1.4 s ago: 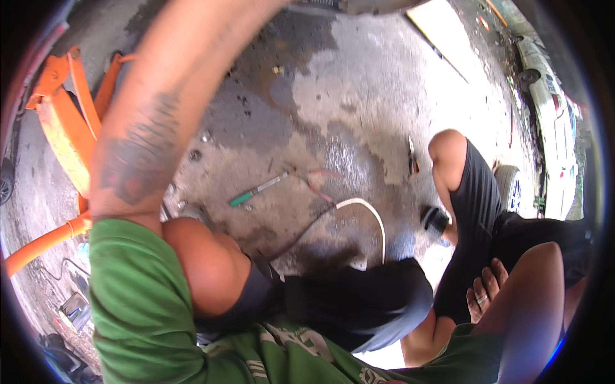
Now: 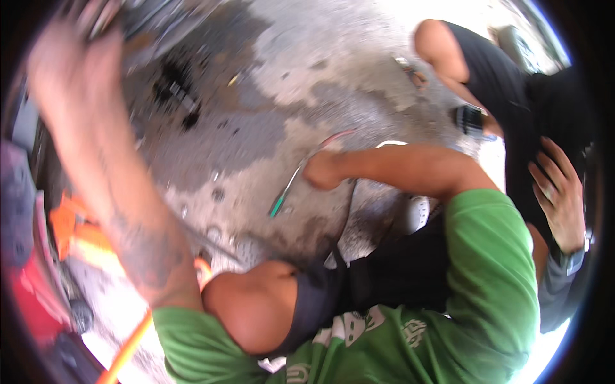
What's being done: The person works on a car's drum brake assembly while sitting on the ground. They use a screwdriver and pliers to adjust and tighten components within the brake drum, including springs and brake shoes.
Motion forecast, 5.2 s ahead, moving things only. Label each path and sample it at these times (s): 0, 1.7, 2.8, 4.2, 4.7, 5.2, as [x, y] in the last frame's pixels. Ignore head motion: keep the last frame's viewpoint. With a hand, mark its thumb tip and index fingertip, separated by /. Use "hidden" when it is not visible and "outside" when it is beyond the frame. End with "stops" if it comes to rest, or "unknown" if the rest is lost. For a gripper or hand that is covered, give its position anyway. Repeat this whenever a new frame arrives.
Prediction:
green-handled screwdriver: [285, 192] [277, 208] outside hidden hidden hidden
right hand: [317, 185]/[320, 178] [290, 205]/[277, 203] outside unknown

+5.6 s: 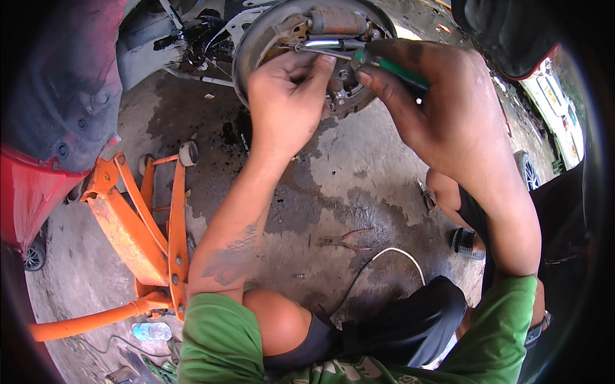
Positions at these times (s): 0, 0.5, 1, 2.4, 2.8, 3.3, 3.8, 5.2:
green-handled screwdriver: [354, 57] [332, 73] [324, 76] hidden [341, 83] [335, 87] [341, 72] [321, 69]
left hand: [325, 57]/[326, 66] [249, 50]/[246, 50] [297, 81]/[258, 48] [233, 29]/[248, 41] [246, 31]/[260, 45] [230, 27]/[238, 41] [218, 32]/[216, 33] [239, 38]/[242, 44]
right hand: [372, 84]/[381, 55] [351, 104]/[362, 78] [336, 102]/[362, 104] [353, 114]/[349, 92] [352, 126]/[345, 83] [358, 124]/[350, 83] [360, 102]/[367, 100] [340, 114]/[344, 117]

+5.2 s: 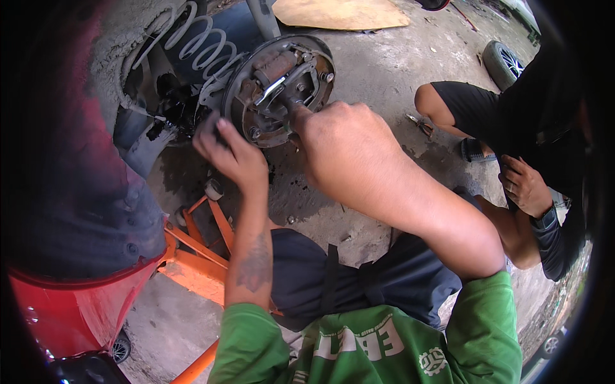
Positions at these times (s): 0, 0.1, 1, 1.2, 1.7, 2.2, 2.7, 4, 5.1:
green-handled screwdriver: [283, 119] [286, 120] [295, 119] [299, 118] [297, 117] [295, 117] stops
red-handled pliers: hidden hidden hidden hidden [350, 204] [359, 244] [299, 153] hidden [284, 137]
left hand: [216, 114]/[218, 110] [287, 155]/[280, 135] [372, 201]/[370, 202] [371, 200]/[370, 201] [354, 218]/[356, 211] [369, 263]/[374, 257] [320, 163]/[304, 155] [332, 139]/[320, 141] [309, 152]/[304, 147]
right hand: [309, 143]/[312, 140] [310, 138]/[314, 136] [327, 140]/[308, 108] [329, 138]/[312, 108] [317, 130]/[314, 112] [315, 131]/[314, 110] [316, 135]/[313, 115] stops

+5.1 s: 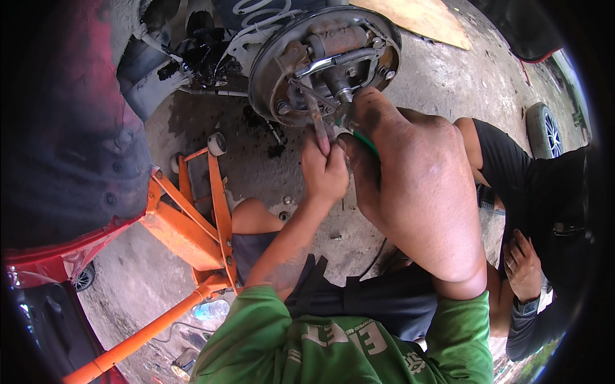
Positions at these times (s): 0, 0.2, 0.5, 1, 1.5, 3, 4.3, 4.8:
green-handled screwdriver: [340, 112] [348, 109] [344, 109] [352, 105] [344, 116] [357, 112] [364, 94] [415, 106]
red-handled pliers: [318, 125] [337, 137] [318, 107] [294, 152] [324, 212] [319, 212] stops
left hand: [335, 145]/[331, 138] [345, 151]/[343, 144] [338, 139]/[332, 130] [313, 174]/[308, 166] [321, 219]/[315, 217] [242, 77]/[263, 82] [318, 75]/[332, 81] [303, 70]/[316, 70]
right hand: [361, 148]/[366, 123] [369, 140]/[370, 111] [365, 138]/[367, 103] [366, 129]/[372, 88] [353, 151]/[355, 128] [367, 138]/[370, 106] [375, 113]/[375, 97] [425, 126]/[423, 114]

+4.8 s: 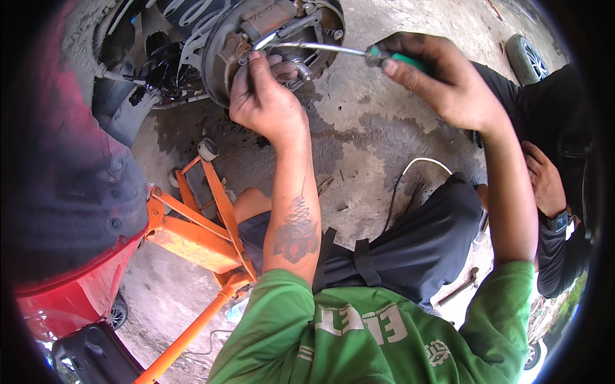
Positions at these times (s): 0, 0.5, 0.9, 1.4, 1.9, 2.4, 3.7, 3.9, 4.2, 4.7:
green-handled screwdriver: [365, 54] [330, 38] [310, 35] [292, 50] [300, 52] [301, 51] [246, 88] [245, 90] [291, 71] [274, 78]
left hand: [250, 56]/[263, 52] [249, 59]/[258, 53] [249, 57]/[264, 54] [252, 55]/[272, 56] [252, 56]/[271, 57] [256, 59]/[268, 54] [206, 78]/[220, 72] [212, 77]/[219, 65] [215, 76]/[218, 61] [226, 85]/[216, 66]
right hand: [380, 69]/[377, 60] [364, 45]/[375, 45] [343, 51]/[357, 39] [309, 66]/[307, 43] [326, 65]/[327, 47] [324, 71]/[310, 45] [277, 123]/[286, 116] [290, 132]/[294, 115] [317, 82]/[306, 57] [269, 116]/[274, 101]

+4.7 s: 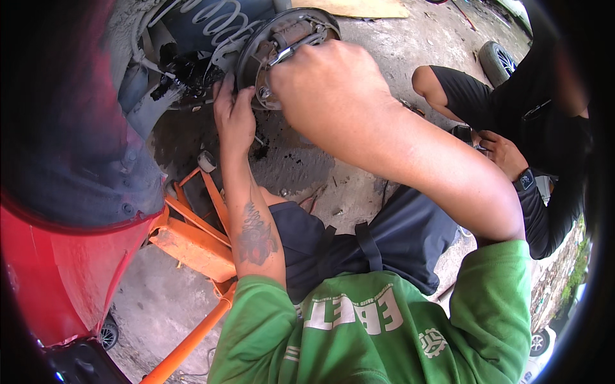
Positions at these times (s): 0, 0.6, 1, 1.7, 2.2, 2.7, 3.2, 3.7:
green-handled screwdriver: [299, 74] [284, 80] [394, 139] [398, 181] [394, 175] stops
small metal brake spring: hidden hidden hidden [406, 157] [387, 126] [333, 57] [319, 60] [295, 55]
left hand: [248, 86]/[237, 71] [251, 83]/[245, 66] [236, 71]/[233, 70] [194, 84]/[173, 89] [197, 89]/[177, 94] [247, 83]/[229, 76] [255, 82]/[240, 76] [284, 82]/[268, 83]
right hand: [298, 98]/[300, 89] [289, 125]/[298, 89] [395, 165]/[403, 132] [402, 190]/[404, 181] [406, 160]/[409, 158] [330, 65]/[330, 70] [320, 46]/[319, 52] [300, 43]/[303, 52]

